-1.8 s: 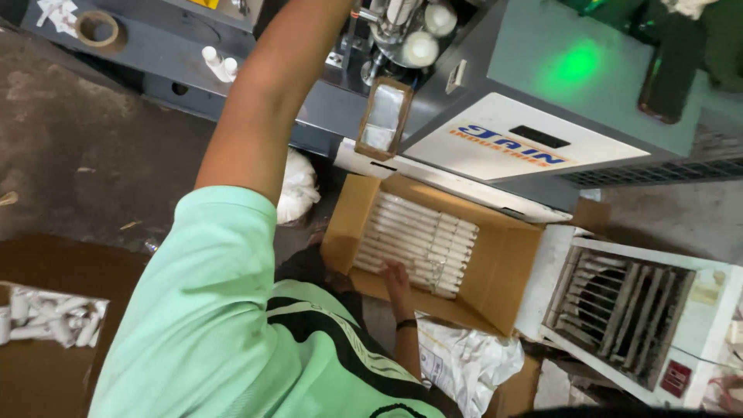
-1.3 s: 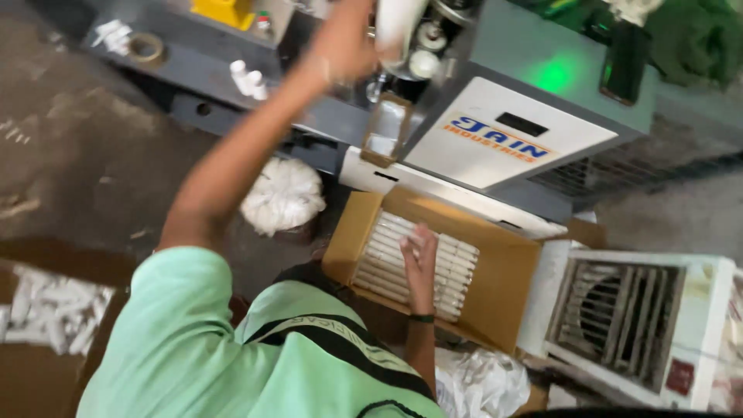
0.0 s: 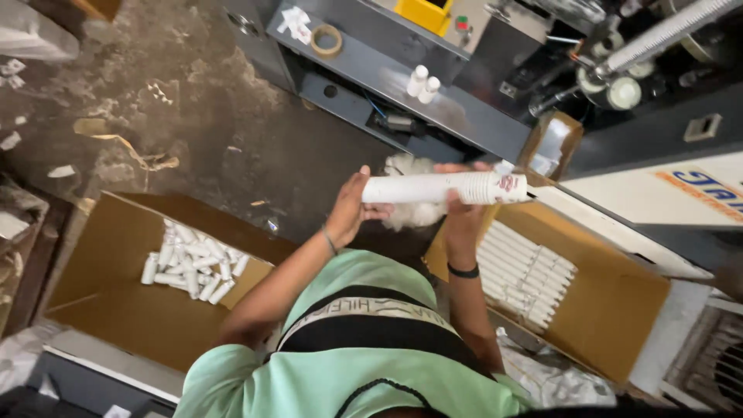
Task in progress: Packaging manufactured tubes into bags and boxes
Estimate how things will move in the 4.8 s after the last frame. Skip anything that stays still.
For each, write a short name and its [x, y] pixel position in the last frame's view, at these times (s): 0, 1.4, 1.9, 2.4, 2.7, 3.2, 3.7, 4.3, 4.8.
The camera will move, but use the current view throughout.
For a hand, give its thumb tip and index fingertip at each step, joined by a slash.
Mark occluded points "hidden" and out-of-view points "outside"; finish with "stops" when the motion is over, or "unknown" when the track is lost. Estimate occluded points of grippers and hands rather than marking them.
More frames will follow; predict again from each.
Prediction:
long stack of white paper cups: [443, 188] [478, 72] [457, 56] [469, 14] [469, 12] outside outside outside outside
short stack of white paper cups: [417, 80] [416, 84] [369, 26] outside outside stops
left hand: [362, 169]/[380, 183] [417, 86]/[421, 72] [375, 29]/[375, 11] outside outside outside outside outside outside
right hand: [453, 191]/[473, 165] [443, 55]/[453, 54] [424, 40]/[436, 36] [409, 4]/outside [409, 12]/outside [373, 8]/outside outside outside outside

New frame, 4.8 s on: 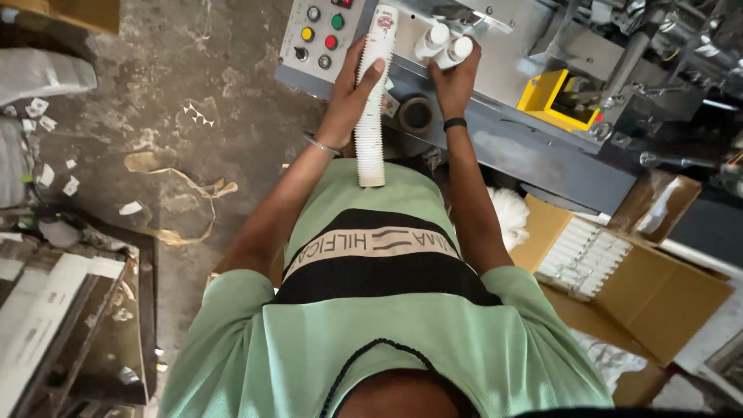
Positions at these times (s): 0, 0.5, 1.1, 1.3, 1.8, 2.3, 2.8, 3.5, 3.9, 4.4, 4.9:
long stack of white paper cups: [371, 99] [429, 109] [408, 104] [393, 111] [414, 105] [452, 104] [434, 92] [448, 92] [491, 126] [568, 188] [620, 215]
short stack of white paper cups: hidden hidden [506, 50] [470, 47] stops
short stack of white paper cups: hidden hidden hidden hidden hidden hidden [519, 68] [499, 64] stops
left hand: [380, 64]/[372, 37] [413, 93]/[437, 100] [421, 105]/[416, 76] [405, 107]/[398, 86] [423, 95]/[419, 83] [452, 78]/[469, 95] [438, 87]/[429, 80] [444, 82]/[440, 85] [490, 122]/[495, 113] [568, 186]/[583, 173] [626, 236]/[630, 205]
right hand: [428, 60]/[464, 35] [490, 74]/[511, 43] [487, 63]/[526, 35] [463, 63]/[485, 34] [456, 57]/[487, 27] [485, 81]/[471, 69] [496, 74]/[518, 59] [482, 87]/[502, 66] [674, 156]/[682, 132] outside outside

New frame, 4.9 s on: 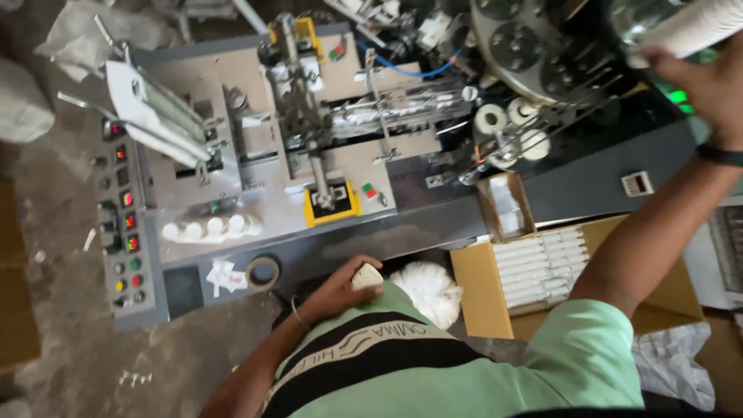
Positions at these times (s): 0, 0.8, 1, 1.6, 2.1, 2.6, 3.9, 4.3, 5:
long stack of white paper cups: [691, 29] [296, 213] [240, 232] [105, 336] [235, 233] [188, 295] [175, 300] [169, 306] [167, 305]
short stack of white paper cups: hidden hidden hidden hidden hidden [287, 157] [242, 203] [241, 229] [262, 222]
left hand: [379, 292]/[375, 261] [209, 243]/[250, 230] [126, 293]/[169, 236] [50, 277]/[51, 259] [249, 325]/[256, 275] [207, 268]/[212, 229] [203, 269]/[177, 246] [190, 271]/[163, 251] [185, 272]/[164, 249]
right hand: [647, 72]/[675, 40] [227, 297]/[218, 268] [205, 323]/[193, 299] [249, 328]/[238, 299] [305, 160]/[281, 151] [273, 171]/[312, 136] [236, 212]/[243, 193] [233, 237]/[240, 209] [259, 236]/[258, 210]

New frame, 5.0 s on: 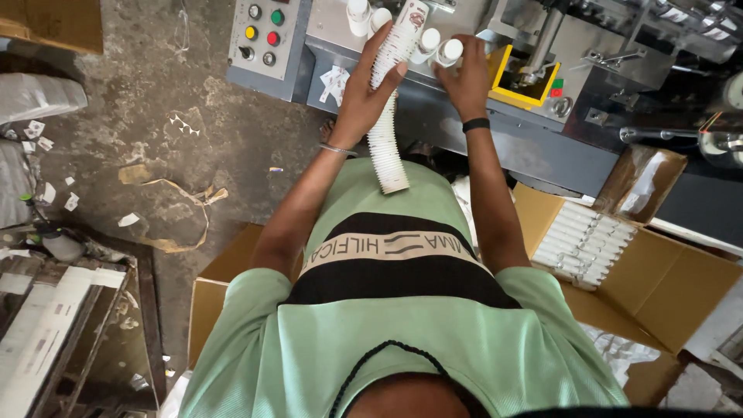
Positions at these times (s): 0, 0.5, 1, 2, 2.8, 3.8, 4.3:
long stack of white paper cups: [385, 99] [466, 101] [409, 120] [470, 126] [576, 125] [578, 114] [578, 114]
short stack of white paper cups: hidden hidden [528, 56] [463, 57] stops
left hand: [403, 69]/[387, 25] [436, 107]/[454, 86] [424, 116]/[426, 87] [427, 109]/[449, 127] [488, 148]/[484, 143] [492, 165]/[484, 165] [495, 164]/[487, 163]
right hand: [436, 68]/[458, 36] [534, 60]/[527, 14] [482, 67]/[523, 48] [443, 144]/[457, 110] [563, 121]/[587, 118] unknown

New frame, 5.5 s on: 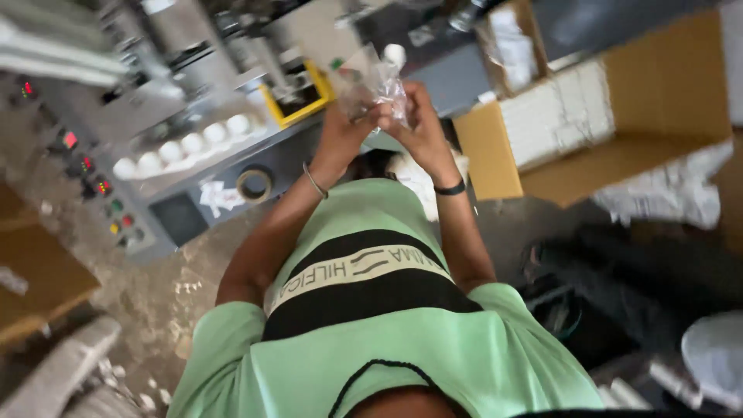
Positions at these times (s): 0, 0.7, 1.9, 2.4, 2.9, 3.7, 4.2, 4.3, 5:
short stack of white paper cups: [240, 125] [240, 125] [240, 125] [246, 123] [262, 135] [225, 221] [421, 153] [455, 141] hidden
clear plastic bag: [377, 91] [197, 206] [226, 185] [237, 156] [256, 144] [207, 222] [419, 157] [452, 147] hidden
left hand: [382, 116]/[381, 107] [184, 220]/[191, 218] [235, 202]/[230, 198] [246, 161]/[246, 146] [251, 178]/[253, 162] [203, 206]/[198, 182] [272, 211]/[272, 197] [282, 213]/[281, 194] [106, 205]/[120, 208]
right hand: [380, 124]/[395, 87] [194, 232]/[203, 193] [256, 198]/[247, 189] [262, 158]/[239, 114] [278, 171]/[269, 146] [204, 197]/[195, 191] [370, 174]/[359, 151] [410, 171]/[401, 149] [264, 185]/[265, 184]

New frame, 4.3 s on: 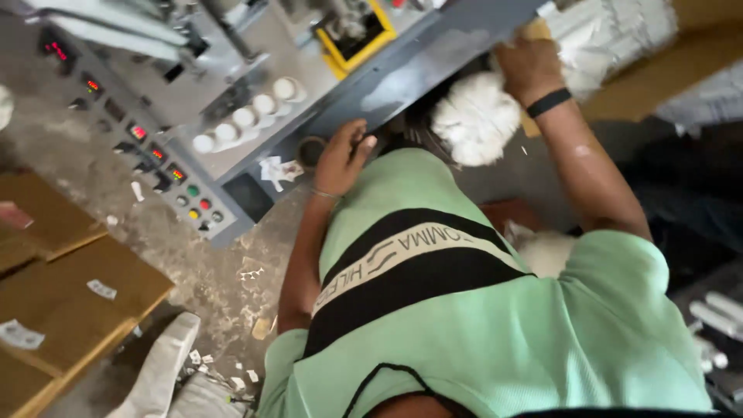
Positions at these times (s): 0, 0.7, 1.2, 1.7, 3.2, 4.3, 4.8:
short stack of white paper cups: [287, 91] [287, 91] [287, 91] [287, 91] [356, 138] hidden hidden
clear plastic bag: hidden [277, 137] [281, 131] [286, 99] [358, 137] hidden hidden
left hand: [374, 142]/[367, 125] [208, 159]/[220, 161] [274, 156]/[267, 159] [299, 139]/[288, 126] [331, 143]/[330, 135] [259, 181]/[252, 184] [248, 182]/[243, 182]
right hand: [496, 76]/[484, 53] [359, 107]/[358, 109] [314, 160]/[309, 158] [314, 111]/[294, 97] [378, 146]/[349, 110] [335, 106]/[347, 105] [300, 184]/[299, 187]

